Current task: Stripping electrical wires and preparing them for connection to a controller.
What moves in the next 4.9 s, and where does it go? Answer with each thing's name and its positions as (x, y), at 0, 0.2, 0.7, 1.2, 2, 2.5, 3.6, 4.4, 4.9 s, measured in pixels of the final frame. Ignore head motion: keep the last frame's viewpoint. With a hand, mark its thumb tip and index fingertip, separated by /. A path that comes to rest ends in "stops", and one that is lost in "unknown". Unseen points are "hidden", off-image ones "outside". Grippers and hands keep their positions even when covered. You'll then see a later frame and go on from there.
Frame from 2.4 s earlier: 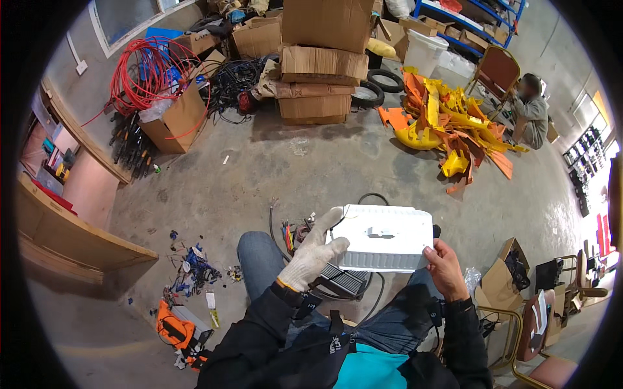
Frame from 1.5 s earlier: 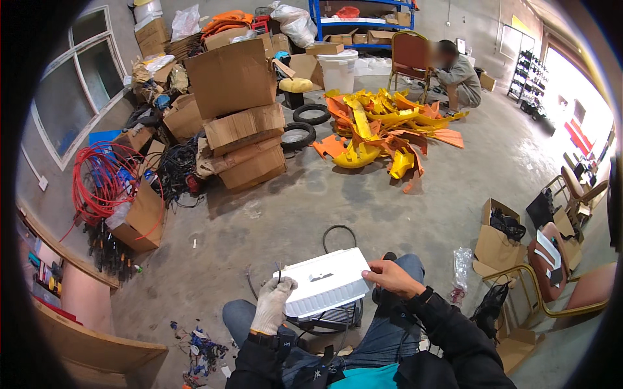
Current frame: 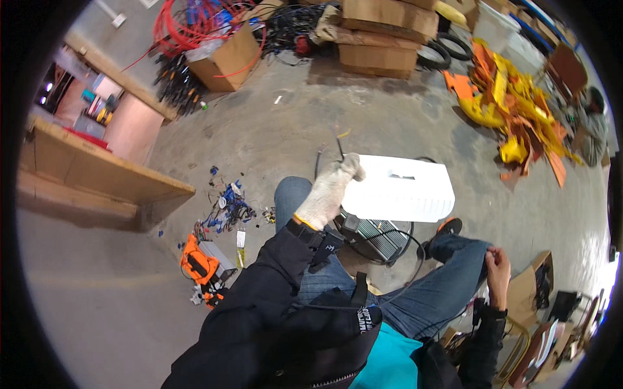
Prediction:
white plastic device housing with short cable: (397, 189) (403, 186) (406, 193) (390, 191) (386, 189) (388, 189) (433, 223) (433, 231) (430, 230)
left hand: (354, 158)/(358, 178) (351, 153)/(361, 175) (371, 163)/(370, 183) (350, 156)/(351, 174) (355, 156)/(355, 172) (355, 157)/(356, 173) (429, 200)/(416, 204) (433, 208)/(415, 211) (432, 208)/(414, 211)
right hand: (488, 253)/(488, 252) (487, 253)/(488, 251) (484, 256)/(486, 254) (481, 265)/(481, 263) (444, 271)/(437, 280) (445, 270)/(441, 276) (461, 198)/(460, 190) (465, 207)/(466, 203) (464, 211)/(462, 210)

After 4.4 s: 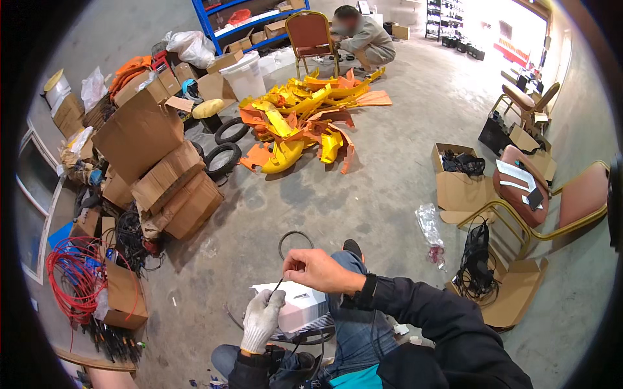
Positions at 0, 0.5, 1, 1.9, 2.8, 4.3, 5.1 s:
white plastic device housing with short cable: (295, 306) (294, 307) (295, 306) (272, 301) (274, 108) (370, 21) (358, 15)
left hand: (281, 294)/(280, 304) (280, 295)/(279, 304) (283, 295)/(281, 304) (265, 295)/(266, 301) (280, 102)/(273, 118) (368, 17)/(366, 23) (353, 10)/(355, 17)
right hand: (286, 276)/(287, 271) (292, 276)/(295, 272) (289, 279)/(297, 277) (288, 264)/(288, 266) (306, 111)/(315, 123) (394, 17)/(396, 21) (360, 28)/(358, 31)

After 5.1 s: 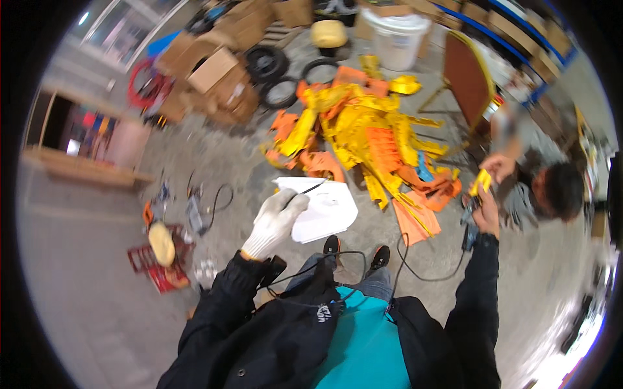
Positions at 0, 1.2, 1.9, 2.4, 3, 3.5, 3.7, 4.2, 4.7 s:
white plastic device housing with short cable: (319, 208) (139, 230) (126, 159) (151, 172) (144, 200) (152, 221) (155, 220) stops
yellow-handled wire stripper: (480, 184) (128, 190) (114, 170) (157, 172) (142, 194) (149, 211) (155, 212) stops
left hand: (301, 199)/(298, 205) (132, 239)/(139, 238) (122, 167)/(123, 164) (149, 174)/(153, 176) (143, 200)/(148, 201) (152, 219)/(155, 220) (153, 217)/(157, 213) (134, 215)/(137, 212) (128, 190)/(131, 192)
right hand: (480, 186)/(474, 182) (128, 187)/(130, 183) (115, 176)/(117, 167) (154, 175)/(156, 175) (142, 195)/(145, 195) (148, 214)/(151, 214) (154, 215)/(156, 216) stops

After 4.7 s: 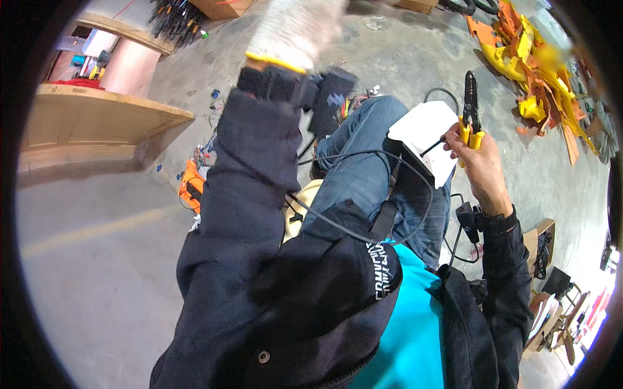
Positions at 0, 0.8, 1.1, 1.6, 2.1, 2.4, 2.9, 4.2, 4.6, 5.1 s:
white plastic device housing with short cable: (426, 141) (425, 133) (422, 136) (420, 131) stops
yellow-handled wire stripper: (471, 122) (453, 124) (446, 131) (448, 132) (443, 133) (452, 136) (432, 153) stops
left hand: outside (427, 159)/(430, 134) (410, 144)/(406, 120) (413, 146)/(415, 142) (413, 147)/(409, 151) (404, 135)/(406, 141) (402, 132)/(403, 135) (401, 138)/(404, 137) stops
right hand: (448, 137)/(447, 137) (427, 142)/(426, 146) (425, 147)/(427, 151) (427, 145)/(424, 149) (421, 146)/(423, 150) (431, 143)/(430, 155) (438, 173)/(441, 137) (440, 158)/(444, 139) stops

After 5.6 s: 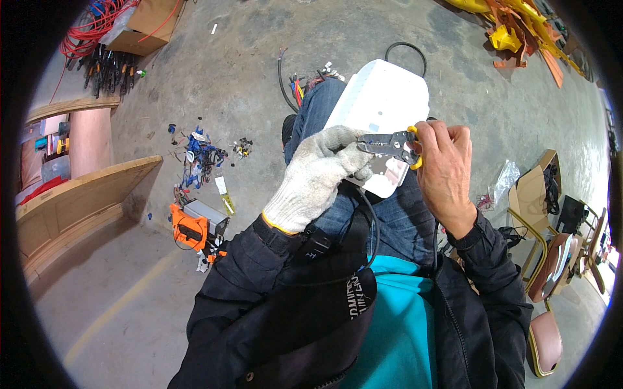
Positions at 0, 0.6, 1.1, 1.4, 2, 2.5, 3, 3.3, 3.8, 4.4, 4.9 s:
yellow-handled wire stripper: (399, 146) (400, 148) (402, 153) (404, 150) (433, 131) (415, 142) (409, 146) (410, 146) stops
left hand: (361, 149)/(366, 140) (363, 152)/(367, 142) (364, 150)/(367, 140) (366, 146)/(370, 138) (370, 143)/(376, 139) (368, 141)/(373, 136) (365, 144)/(376, 138) (368, 145)/(376, 141) (368, 148)/(376, 143) (372, 151)/(380, 143) (374, 155)/(377, 144)
right hand: (411, 145)/(417, 130) (414, 146)/(419, 130) (418, 158)/(421, 144) (421, 159)/(422, 145) (430, 150)/(432, 143) (437, 158)/(427, 121) (426, 148)/(423, 128) (425, 147)/(423, 127) (426, 147)/(423, 130) (426, 149)/(426, 132) (427, 151)/(428, 135)

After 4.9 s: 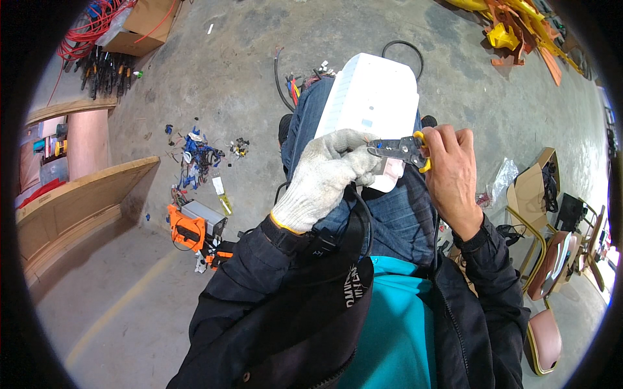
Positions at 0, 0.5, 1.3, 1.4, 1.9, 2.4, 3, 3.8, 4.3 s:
yellow-handled wire stripper: (409, 149) (410, 154) (448, 123) (460, 116) (413, 132) (427, 143) (414, 150) stops
left hand: (370, 155)/(373, 144) (371, 157)/(374, 147) (376, 148)/(382, 142) (379, 151)/(384, 144) stops
right hand: (424, 150)/(424, 134) (425, 156)/(428, 144) (442, 139)/(446, 136) (440, 135)/(447, 131) (395, 160)/(406, 147) (444, 153)/(438, 126) (438, 153)/(430, 126) (432, 148)/(428, 124) (432, 152)/(426, 128)

